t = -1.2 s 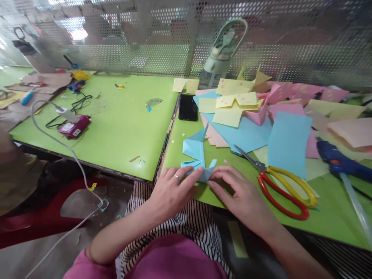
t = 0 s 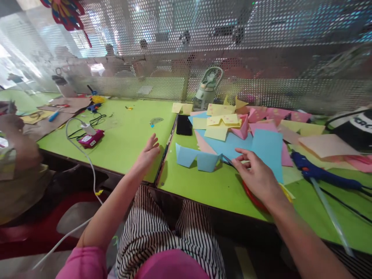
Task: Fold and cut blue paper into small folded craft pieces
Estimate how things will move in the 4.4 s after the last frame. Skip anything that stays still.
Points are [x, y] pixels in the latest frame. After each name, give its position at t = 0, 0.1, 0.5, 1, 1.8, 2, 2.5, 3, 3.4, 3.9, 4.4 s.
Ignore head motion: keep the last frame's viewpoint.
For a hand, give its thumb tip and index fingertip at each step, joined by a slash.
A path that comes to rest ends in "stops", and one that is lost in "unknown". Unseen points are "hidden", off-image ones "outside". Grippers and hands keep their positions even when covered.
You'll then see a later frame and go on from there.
blue folded paper glasses: [198, 159] [198, 159] [198, 159] [198, 160] [197, 180] [197, 179] [198, 182] [199, 182] [199, 181] stops
left hand: [159, 148]/[156, 132] [158, 145]/[155, 130] [179, 145]/[183, 141] [182, 149]/[184, 149] [182, 193]/[189, 185] [185, 187]/[192, 181] [189, 196]/[195, 187] [182, 201]/[185, 186] [185, 208]/[186, 186] [191, 219]/[189, 181] [193, 211]/[184, 168]
right hand: [231, 158]/[233, 150] [232, 158]/[232, 152] [221, 154]/[218, 150] [212, 159]/[214, 159] [218, 198]/[205, 189] [219, 198]/[205, 190] [210, 201]/[205, 189] [203, 204]/[199, 188] [200, 202]/[198, 186] stops

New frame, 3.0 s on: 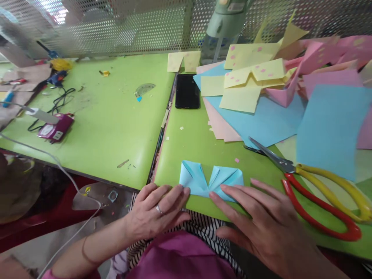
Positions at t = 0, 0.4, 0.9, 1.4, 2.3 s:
left hand: [186, 211]/[189, 192] [191, 223]/[190, 192] [199, 241]/[195, 184] [202, 233]/[187, 167] [221, 260]/[215, 198]
right hand: [218, 225]/[212, 197] [213, 221]/[209, 194] [214, 216]/[207, 194] [212, 219]/[207, 196] [223, 231]/[222, 191]

